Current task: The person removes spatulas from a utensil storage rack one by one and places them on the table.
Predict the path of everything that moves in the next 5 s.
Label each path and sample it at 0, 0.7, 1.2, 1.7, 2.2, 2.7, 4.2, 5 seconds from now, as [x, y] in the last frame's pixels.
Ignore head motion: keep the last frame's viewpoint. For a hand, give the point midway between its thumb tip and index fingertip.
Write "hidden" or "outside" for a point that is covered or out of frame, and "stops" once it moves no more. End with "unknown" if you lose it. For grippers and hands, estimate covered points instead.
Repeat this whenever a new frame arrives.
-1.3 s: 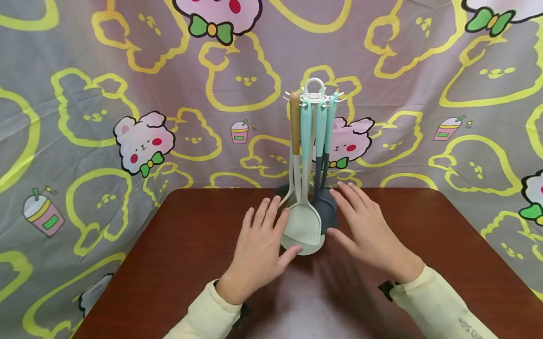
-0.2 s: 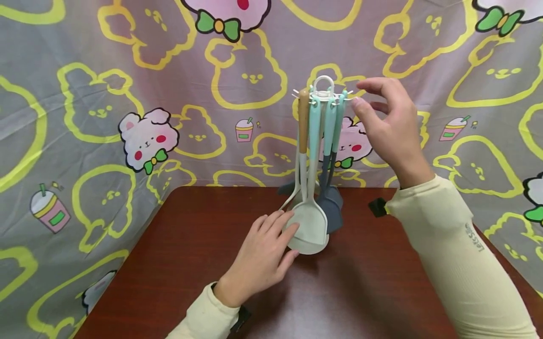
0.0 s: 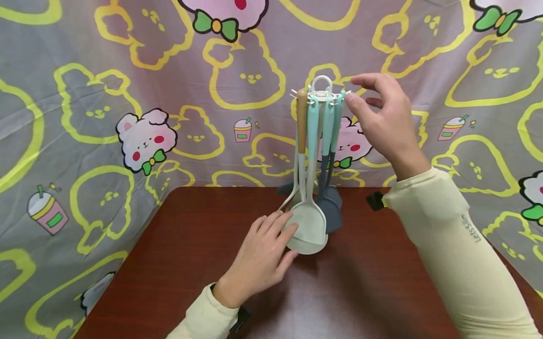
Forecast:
left hand: [297, 240] [298, 240] [300, 240] [302, 239] [295, 225] [291, 221] [312, 177] [313, 176]
right hand: [350, 87] [334, 93] [336, 94] [337, 96] stops

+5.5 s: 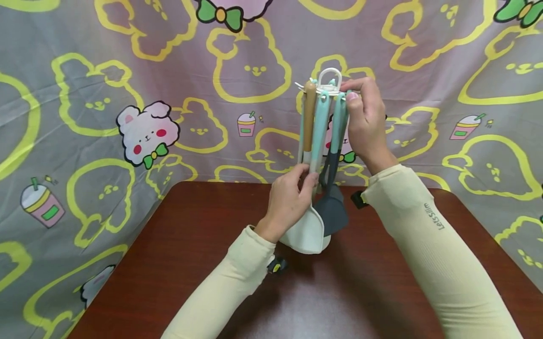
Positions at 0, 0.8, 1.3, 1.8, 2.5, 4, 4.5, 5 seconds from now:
pale spatula with mint handle: [312, 172] [309, 173] [308, 172] [309, 173] [308, 173] [273, 180] [256, 182] [227, 187]
left hand: [316, 174] [312, 174] [311, 172] [312, 173] [311, 173] [276, 180] [258, 182] [229, 187]

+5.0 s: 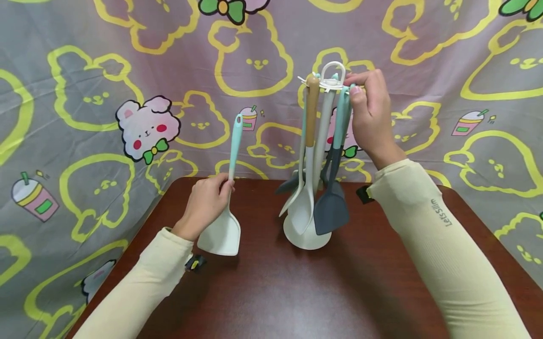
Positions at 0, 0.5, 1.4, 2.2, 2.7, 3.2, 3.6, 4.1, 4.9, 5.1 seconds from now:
pale spatula with mint handle: [231, 184] [207, 190] [185, 211] [178, 220] [178, 223] [179, 223] [179, 225] stops
left hand: [232, 184] [208, 189] [187, 211] [177, 222] [178, 224] [179, 226] [176, 228] [175, 230] stops

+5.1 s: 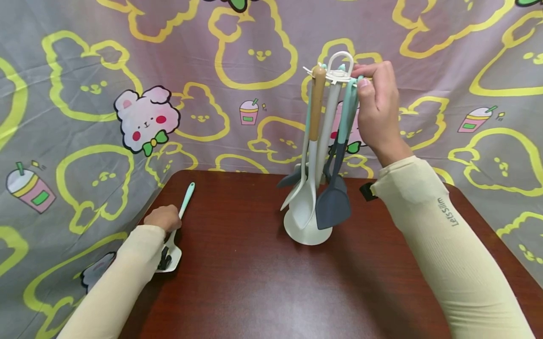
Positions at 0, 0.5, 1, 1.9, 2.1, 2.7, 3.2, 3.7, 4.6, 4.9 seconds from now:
left hand: [172, 226] [173, 228] [181, 220] [223, 203] [229, 198] [253, 183] [268, 180] [278, 174] [302, 158] [310, 157]

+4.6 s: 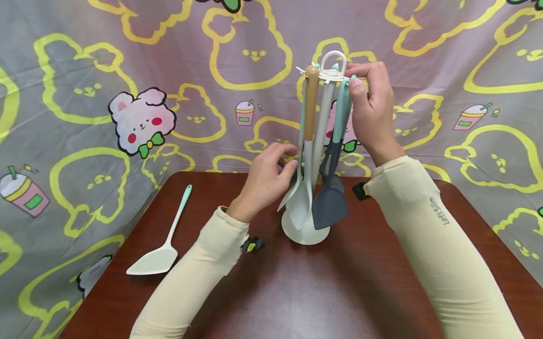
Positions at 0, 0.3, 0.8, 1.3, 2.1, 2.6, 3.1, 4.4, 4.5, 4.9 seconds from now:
white spatula with wooden handle: [308, 153] [308, 153] [309, 153] [309, 154] [308, 155] [306, 156] [304, 159] [297, 156] stops
left hand: [296, 157] [304, 156] [307, 149] [310, 152] [310, 156] [309, 159] [307, 161] [299, 159] stops

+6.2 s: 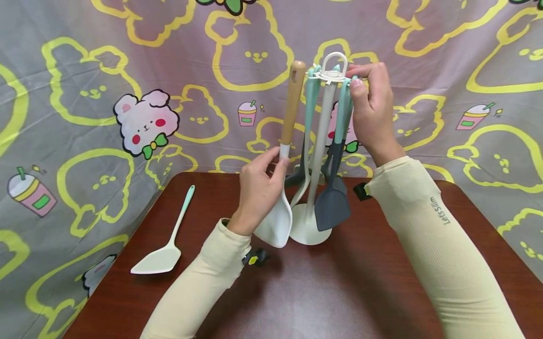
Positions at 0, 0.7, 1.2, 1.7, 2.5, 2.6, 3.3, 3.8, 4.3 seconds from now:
white spatula with wooden handle: [284, 155] [251, 167] [235, 177] [223, 183] [215, 194] [213, 196] [211, 204] [210, 209] [210, 210]
left hand: [287, 156] [255, 167] [238, 172] [225, 180] [216, 191] [215, 193] [212, 200] [212, 203] [211, 206]

